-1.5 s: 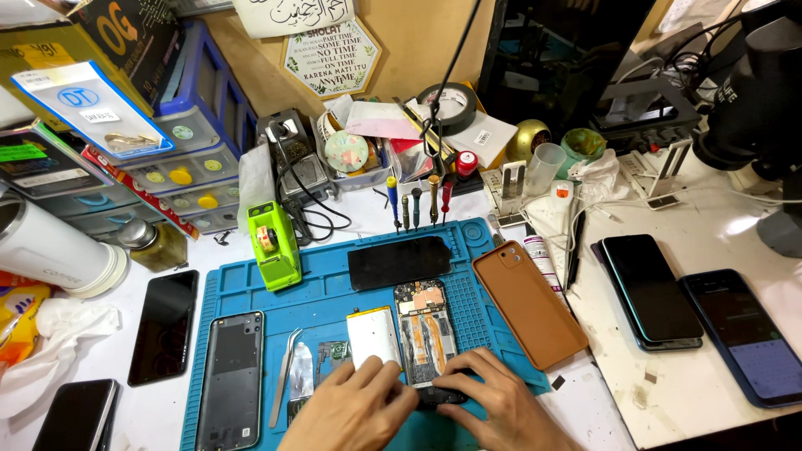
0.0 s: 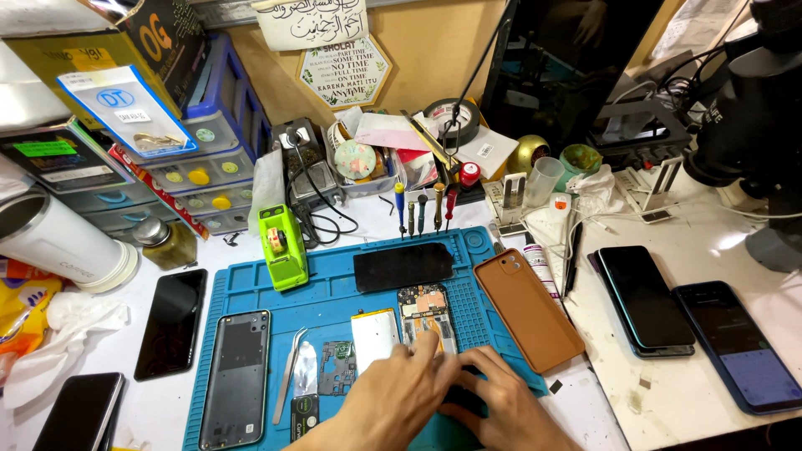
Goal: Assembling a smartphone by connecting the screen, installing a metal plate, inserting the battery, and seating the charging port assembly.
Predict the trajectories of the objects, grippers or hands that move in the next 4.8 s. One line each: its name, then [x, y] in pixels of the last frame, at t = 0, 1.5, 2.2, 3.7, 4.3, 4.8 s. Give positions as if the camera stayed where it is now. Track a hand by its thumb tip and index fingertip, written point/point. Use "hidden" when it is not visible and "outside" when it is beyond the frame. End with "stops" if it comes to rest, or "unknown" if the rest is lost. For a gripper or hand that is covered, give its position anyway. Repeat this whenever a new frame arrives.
metal pry tool: hidden [400, 387] [411, 391] [401, 428] hidden hidden
left hand: [435, 382]/[434, 368] [392, 390]/[383, 380] [399, 395]/[387, 389] [397, 433]/[373, 442] unknown
right hand: [442, 399]/[445, 385] [438, 401]/[438, 376] [434, 402]/[430, 361] [451, 398]/[445, 372] stops

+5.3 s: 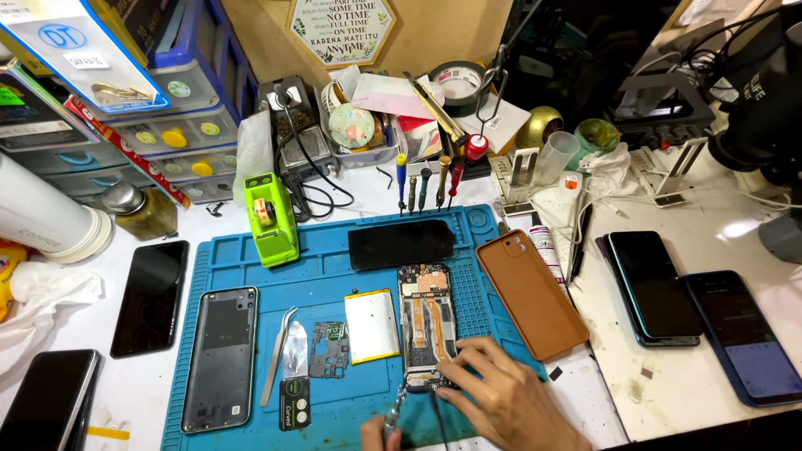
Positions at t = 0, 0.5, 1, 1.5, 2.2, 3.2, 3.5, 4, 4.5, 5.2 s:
small black speaker module: [436, 408] [414, 425] [414, 425] [428, 393] [371, 356] [314, 315] stops
metal pry tool: [393, 413] [375, 394] [350, 399] [353, 391] stops
left hand: [398, 424]/[400, 430] [378, 404]/[375, 403] [358, 415]/[335, 418] [404, 376]/[414, 403] [343, 355]/[353, 358] [445, 400]/[442, 366] [426, 370]/[402, 359] [406, 323]/[400, 326] [427, 339]/[428, 336] [433, 347]/[427, 310]
right hand: [439, 391]/[443, 369] [436, 413]/[433, 378] [421, 432]/[431, 422] [444, 394]/[442, 384] [481, 352]/[476, 372] [457, 382]/[454, 357] [454, 386]/[457, 346] [443, 391]/[453, 314] stops

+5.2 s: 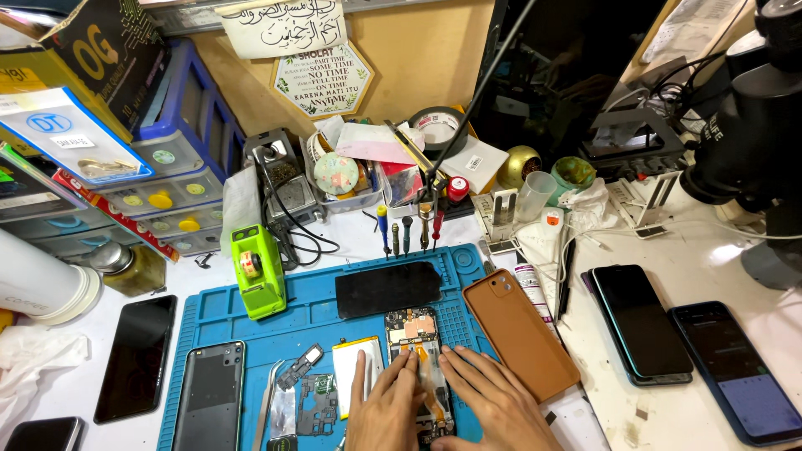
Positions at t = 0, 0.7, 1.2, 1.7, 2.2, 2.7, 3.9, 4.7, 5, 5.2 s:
left hand: [422, 394]/[414, 357] [410, 379]/[400, 370] [419, 388]/[411, 391] [423, 378]/[409, 386] [427, 357]/[406, 376] [413, 382]/[395, 392] [400, 387]/[400, 393] [411, 392]/[399, 389] stops
right hand: [432, 441]/[440, 357] [431, 441]/[442, 356] [429, 443]/[442, 355] [431, 442]/[442, 356] [428, 446]/[442, 356] [431, 443]/[442, 356] [415, 370]/[419, 379] [465, 370]/[472, 383] [473, 365]/[473, 381] [461, 363]/[473, 373]

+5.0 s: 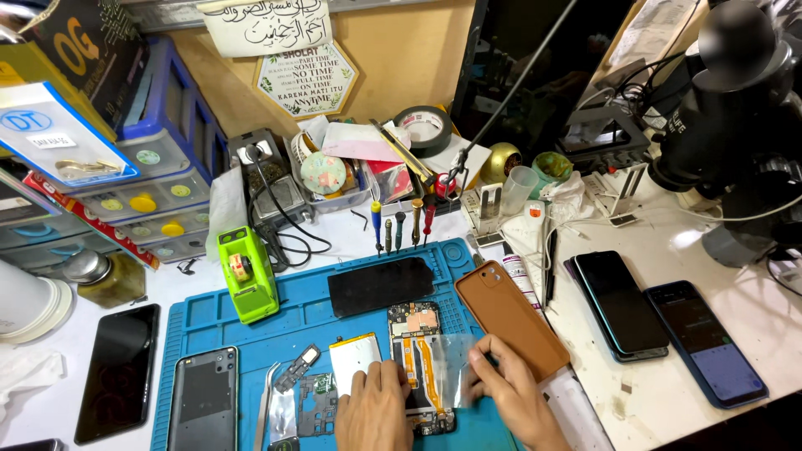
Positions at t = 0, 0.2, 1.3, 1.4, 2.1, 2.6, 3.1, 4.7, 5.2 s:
opened phone chassis with orange flex cables: [420, 367] [420, 365] [419, 365] [417, 365] [417, 367] [418, 367] [418, 366] [436, 369] [426, 372]
left hand: [407, 386]/[397, 385] [409, 385]/[396, 383] [410, 387]/[397, 383] [409, 386]/[396, 384] [403, 388]/[394, 382] [406, 388]/[394, 384] [407, 391]/[395, 382] [414, 388]/[399, 362] [409, 384]/[394, 354]
right hand: [470, 352]/[471, 368] [459, 351]/[470, 360] [461, 392]/[430, 357] [453, 402]/[430, 355] [421, 447]/[414, 361] outside/[432, 395] [450, 439]/[438, 398] [464, 360]/[450, 341] [451, 352]/[412, 358]

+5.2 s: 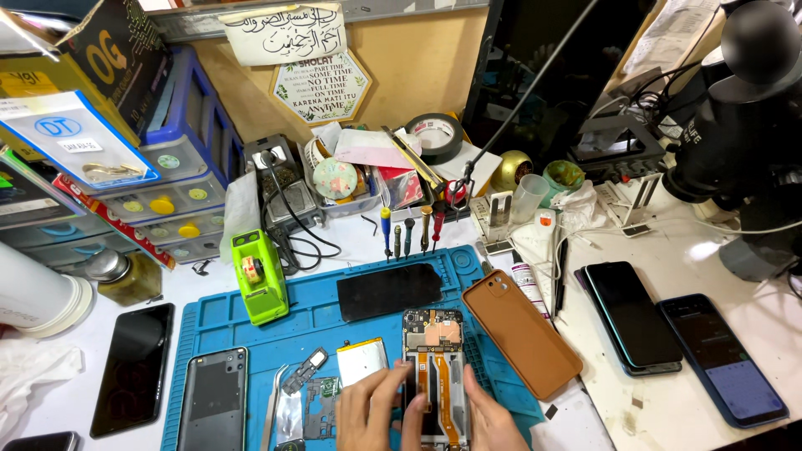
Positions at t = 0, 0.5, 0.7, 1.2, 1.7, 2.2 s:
opened phone chassis with orange flex cables: [436, 381] [428, 396] [430, 393] [433, 395] [438, 386] [457, 374]
left hand: [419, 392]/[404, 361] [422, 380]/[431, 354] [425, 379]/[436, 356] [428, 383]/[435, 355] [432, 376]/[430, 369] [438, 413]/[442, 416]
right hand: [461, 361]/[422, 366] [452, 389]/[448, 393] [456, 381]/[456, 391] [455, 383]/[455, 389] [466, 372]/[436, 373] [493, 353]/[427, 351]

